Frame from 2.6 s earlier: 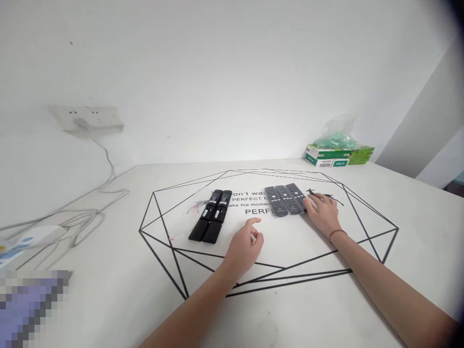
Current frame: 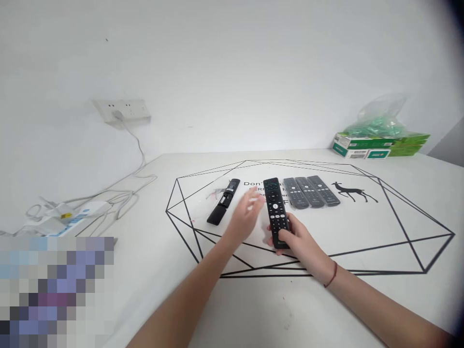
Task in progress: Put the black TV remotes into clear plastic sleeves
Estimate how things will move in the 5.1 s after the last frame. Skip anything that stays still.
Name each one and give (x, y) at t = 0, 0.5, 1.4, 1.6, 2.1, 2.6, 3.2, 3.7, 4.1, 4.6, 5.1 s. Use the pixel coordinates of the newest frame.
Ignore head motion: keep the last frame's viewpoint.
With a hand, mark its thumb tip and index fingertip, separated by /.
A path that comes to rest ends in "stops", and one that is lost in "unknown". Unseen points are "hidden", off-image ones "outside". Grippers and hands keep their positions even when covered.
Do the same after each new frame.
black TV remote: (276, 213) (277, 217) (263, 222) (263, 222) (265, 219) (263, 222) (269, 214) (252, 209) (257, 199) (275, 195) (289, 196)
clear plastic sleeve: hidden (194, 196) (220, 184) (221, 183) (218, 182) (220, 183) (254, 187) (245, 195) (259, 201) (275, 199) (289, 196)
left hand: (256, 197)/(255, 188) (203, 196)/(202, 193) (221, 183)/(219, 184) (224, 184)/(221, 185) (220, 185)/(217, 185) (222, 184)/(218, 184) (260, 201)/(263, 197) (251, 199)/(261, 206) (264, 203)/(271, 203) (286, 217)/(290, 216) (271, 208)/(277, 213)
right hand: (277, 233)/(274, 220) (279, 231)/(280, 229) (272, 240)/(269, 234) (271, 240)/(269, 235) (273, 238)/(270, 231) (271, 240)/(269, 236) (272, 225)/(269, 225) (269, 239)/(270, 213) (284, 229)/(276, 211) (283, 231)/(271, 205) (292, 220)/(282, 200)

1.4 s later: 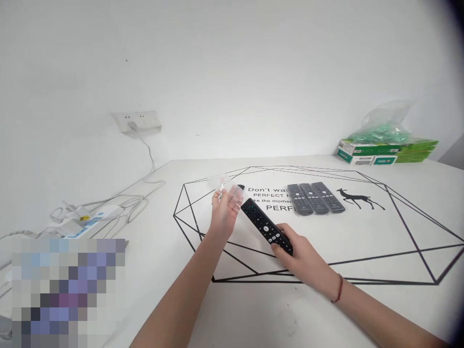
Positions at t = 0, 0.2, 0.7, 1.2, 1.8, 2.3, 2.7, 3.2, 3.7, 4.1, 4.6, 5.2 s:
black TV remote: (267, 227) (267, 227) (269, 224) (267, 228) (272, 219) (256, 214) (261, 204) (279, 201) (292, 203) (268, 196) (345, 183) (337, 197)
clear plastic sleeve: (225, 189) (226, 189) (224, 188) (225, 188) (258, 193) (249, 201) (263, 206) (278, 205) (292, 203) (268, 196) (345, 182) (337, 197)
left hand: (227, 189)/(225, 190) (230, 190)/(227, 190) (226, 190)/(222, 190) (227, 190)/(224, 189) (264, 207)/(267, 203) (255, 204)/(265, 211) (268, 209)/(275, 209) (289, 223)/(294, 222) (275, 214)/(281, 219) (277, 211)/(280, 206) (274, 218)/(276, 215) (250, 199)/(256, 209)
right hand: (276, 245)/(273, 239) (275, 245)/(273, 240) (277, 243)/(274, 237) (275, 245)/(273, 241) (276, 230)/(273, 230) (273, 244)/(274, 218) (288, 234)/(279, 216) (286, 236)/(275, 211) (295, 225)/(286, 206) (286, 225)/(288, 204) (357, 194)/(356, 190) (334, 205)/(333, 198)

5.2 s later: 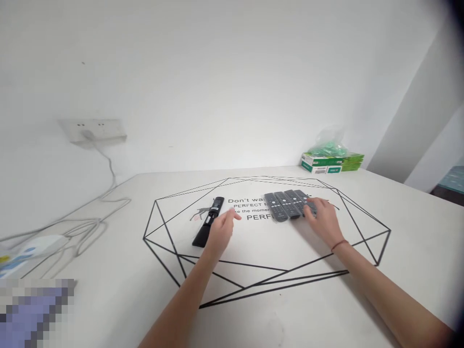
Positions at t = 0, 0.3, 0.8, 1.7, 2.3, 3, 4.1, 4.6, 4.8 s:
black TV remote: (215, 211) (215, 211) (213, 218) (225, 221) (237, 223) (251, 223) (242, 236) (241, 238) (238, 244)
black battery cover: (201, 236) (201, 236) (214, 246) (241, 248) (240, 242) hidden hidden hidden hidden
clear plastic sleeve: hidden hidden hidden hidden hidden hidden (198, 206) (211, 203) (205, 205)
left hand: (232, 211)/(238, 221) (188, 202)/(198, 213) (210, 217)/(210, 228) (230, 211)/(230, 211) (227, 211)/(245, 213) (249, 217)/(248, 211) (200, 209)/(201, 208) (213, 209)/(205, 211) (210, 209)/(203, 206)
right hand: (304, 210)/(302, 204) (215, 251)/(216, 228) (214, 255)/(216, 245) (249, 261)/(240, 240) (250, 256)/(239, 239) (256, 249)/(250, 233) (255, 256)/(254, 255) (256, 258)/(252, 257) (256, 260)/(250, 259)

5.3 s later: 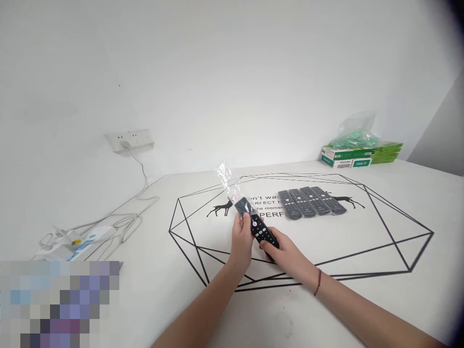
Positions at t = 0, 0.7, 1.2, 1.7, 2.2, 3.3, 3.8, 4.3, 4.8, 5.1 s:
black TV remote: (257, 224) (242, 231) (253, 216) (246, 207) (246, 208) (262, 207) (271, 199) (269, 201) (350, 192) (338, 196)
clear plastic sleeve: (231, 188) (230, 214) (253, 216) (247, 209) (248, 212) (262, 207) (271, 199) (269, 201) (350, 192) (338, 196)
left hand: (249, 214)/(253, 211) (236, 210)/(237, 210) (262, 219)/(267, 229) (256, 213)/(261, 210) (254, 212)/(259, 211) (279, 248)/(287, 236) (264, 215)/(272, 229) (270, 222)/(271, 225) (259, 225)/(259, 222) (261, 228)/(262, 229)
right hand: (263, 242)/(262, 241) (259, 258)/(255, 228) (271, 246)/(261, 223) (275, 235)/(262, 226) (273, 236)/(267, 234) (275, 241)/(262, 217) (280, 231)/(271, 213) (274, 221)/(273, 212) (363, 199)/(359, 199) (353, 200)/(347, 206)

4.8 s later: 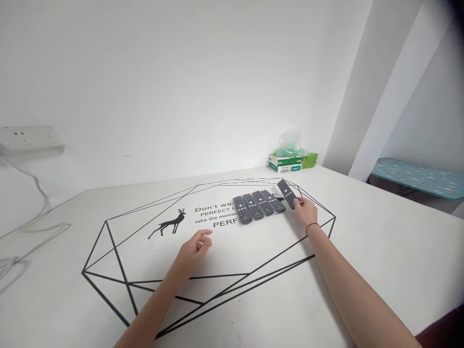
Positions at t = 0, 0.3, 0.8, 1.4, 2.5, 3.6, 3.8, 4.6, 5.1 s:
black TV remote: (242, 210) (242, 210) (242, 210) (242, 210) (230, 227) (196, 214) (200, 241) (215, 232) (214, 233)
clear plastic sleeve: (242, 210) (242, 210) (242, 210) (242, 210) (229, 228) (187, 203) (171, 192) (166, 232) (163, 237)
left hand: (209, 240)/(211, 236) (212, 243)/(215, 242) (216, 250)/(221, 251) (210, 235)/(213, 237) (218, 239)/(219, 248) (191, 219)/(196, 208) (176, 215)/(179, 203) (174, 240)/(173, 238) (171, 247)/(169, 241)
right hand: (296, 199)/(294, 199) (290, 201)/(287, 206) (270, 208)/(266, 214) (229, 238)/(228, 246) (228, 237)/(240, 242) (207, 259)/(207, 253) (203, 274)/(203, 266) (215, 248)/(216, 249) (214, 249)/(217, 251)

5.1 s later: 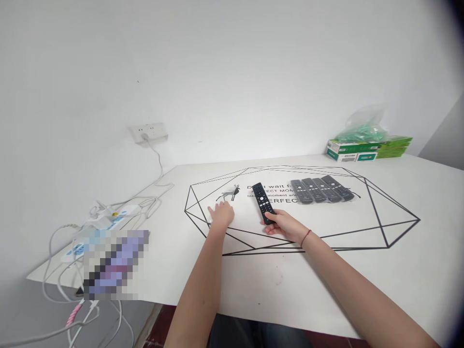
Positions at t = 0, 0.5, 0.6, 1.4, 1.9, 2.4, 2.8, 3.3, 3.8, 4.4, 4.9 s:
black TV remote: (264, 203) (264, 203) (263, 204) (263, 201) (260, 193) (266, 195) (262, 198) (245, 201) (246, 204) (237, 196) (235, 197)
black battery cover: hidden hidden hidden hidden hidden (268, 210) (266, 213) (268, 216) (269, 220) (259, 222) (240, 224)
left hand: (231, 207)/(229, 204) (229, 210)/(230, 203) (229, 211)/(231, 204) (249, 197)/(253, 199) (265, 198)/(265, 193) (265, 197)/(272, 200) (262, 197)/(266, 200) (246, 200)/(246, 205) (248, 214)/(244, 210) (239, 203)/(236, 200) (226, 201)/(228, 198)
right hand: (264, 213)/(265, 216) (264, 213)/(266, 217) (264, 213)/(266, 217) (263, 212)/(263, 214) (265, 209)/(264, 197) (265, 203)/(263, 209) (261, 206)/(261, 209) (266, 215)/(266, 212) (266, 215)/(271, 213) (264, 228)/(257, 219) (243, 231)/(239, 221)

